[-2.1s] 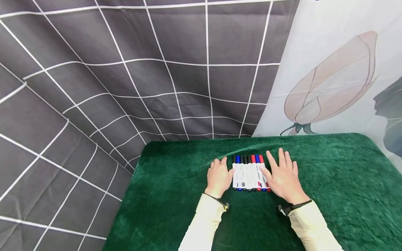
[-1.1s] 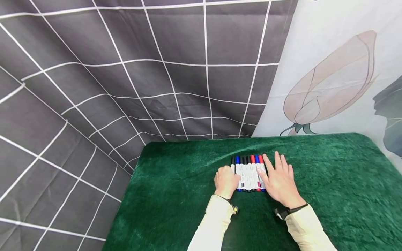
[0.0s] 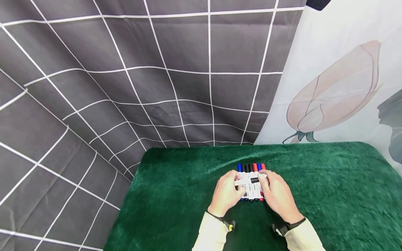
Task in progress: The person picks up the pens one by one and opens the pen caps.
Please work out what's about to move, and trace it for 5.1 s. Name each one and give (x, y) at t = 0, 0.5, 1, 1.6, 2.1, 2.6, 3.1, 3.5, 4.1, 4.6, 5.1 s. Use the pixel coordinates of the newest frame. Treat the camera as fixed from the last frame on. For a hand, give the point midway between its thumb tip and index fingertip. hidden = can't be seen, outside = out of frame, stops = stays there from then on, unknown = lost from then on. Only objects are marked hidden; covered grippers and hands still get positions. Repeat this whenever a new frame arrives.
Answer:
white marker with black end: (241, 182) (243, 183) (246, 184) (250, 185) (251, 184) (250, 185) (246, 187) (244, 188) (243, 189) stops
black marker cap: (255, 180) (254, 181) (255, 182) (257, 183) (257, 184) (256, 184) (253, 185) stops
left hand: (244, 184) (249, 184) (254, 184) (257, 185) (257, 185) (256, 188) (253, 191) (251, 192) stops
right hand: (264, 174) (262, 181) (260, 181) (261, 181) (262, 182) (260, 184) (258, 186) (257, 187) (257, 189) stops

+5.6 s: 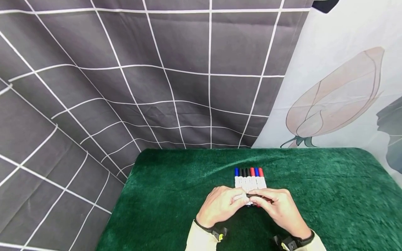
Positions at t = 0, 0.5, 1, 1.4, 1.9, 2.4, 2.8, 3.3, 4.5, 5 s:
white marker with black end: (239, 197) (237, 193) (225, 183) (211, 176) (193, 173) (184, 176) (182, 178) (182, 178) (186, 178) (187, 179)
black marker cap: (251, 195) (256, 191) (269, 185) (282, 183) (302, 174) (316, 178) (324, 178) (324, 179) (309, 187) (308, 187)
left hand: (246, 203) (241, 198) (227, 186) (213, 179) (195, 176) (186, 180) (185, 182) (184, 181) (189, 181) (190, 180)
right hand: (255, 198) (261, 192) (275, 188) (289, 185) (308, 180) (315, 177) (327, 177) (332, 178) (313, 191) (312, 191)

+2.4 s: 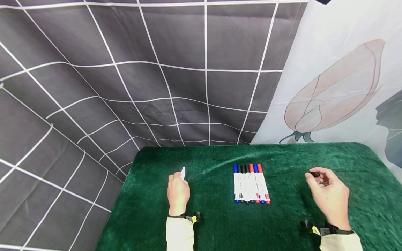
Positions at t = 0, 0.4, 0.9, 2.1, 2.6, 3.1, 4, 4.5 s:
white marker with black end: (183, 174) (181, 176) (181, 176) (185, 176) (185, 176) (184, 184) stops
black marker cap: (315, 174) (323, 174) (322, 174) (308, 182) stops
white marker with blue end: (236, 188) (236, 188) (236, 188) (236, 188) (236, 188) (236, 188) (234, 180) (228, 177)
left hand: (184, 178) (184, 180) (183, 179) (188, 178) (188, 178) (210, 172) (236, 183) (229, 181)
right hand: (314, 172) (326, 173) (331, 173) (312, 186) (311, 187) (311, 186) (318, 174) (301, 171)

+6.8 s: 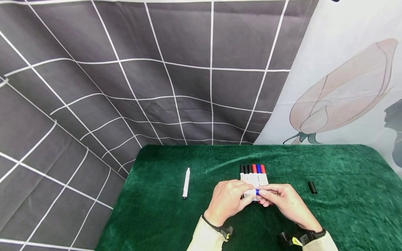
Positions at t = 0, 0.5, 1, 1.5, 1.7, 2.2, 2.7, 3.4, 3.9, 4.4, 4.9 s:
white marker with blue end: (249, 192) (248, 193) (247, 193) (245, 193) (244, 193) (243, 194) (242, 195) (241, 196) (241, 196) (240, 197) (236, 194)
left hand: (257, 193) (254, 195) (251, 198) (250, 199) (249, 199) (250, 199) (250, 201) (250, 203) (249, 204) (248, 203) (245, 200)
right hand: (263, 193) (261, 193) (260, 194) (260, 195) (259, 195) (257, 195) (257, 198) (257, 198) (256, 199) (256, 199) (261, 194)

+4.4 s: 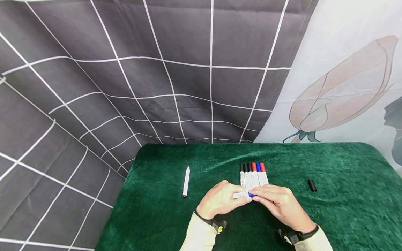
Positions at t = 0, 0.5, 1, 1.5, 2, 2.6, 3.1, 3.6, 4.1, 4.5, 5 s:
white marker with blue end: (240, 195) (236, 192) (230, 187) (218, 174) (206, 166) (187, 163) (183, 168) (184, 170) (185, 171) stops
blue marker cap: (252, 195) (260, 190) (264, 186) (272, 177) (286, 172) (295, 168) (305, 168) (318, 173) (318, 179) stops
left hand: (248, 202) (245, 199) (239, 193) (223, 178) (208, 167) (187, 166) (184, 170) (183, 173) (184, 176) stops
right hand: (256, 198) (261, 192) (267, 189) (276, 180) (289, 173) (299, 168) (310, 169) (325, 175) (326, 181) stops

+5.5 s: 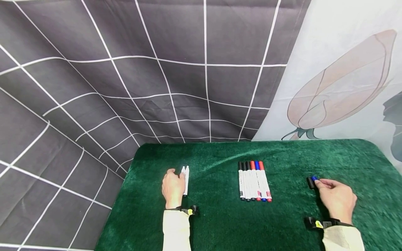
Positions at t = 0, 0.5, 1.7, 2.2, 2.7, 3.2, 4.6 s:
white marker with black cap: (241, 181) (241, 181) (241, 181) (240, 180) (235, 176) (234, 173) (248, 186)
left hand: (180, 172) (190, 165) (240, 179) (241, 182) (242, 185) (237, 180) (252, 187)
right hand: (325, 181) (324, 181) (298, 172) (292, 172) (288, 173) (282, 173) (263, 187)

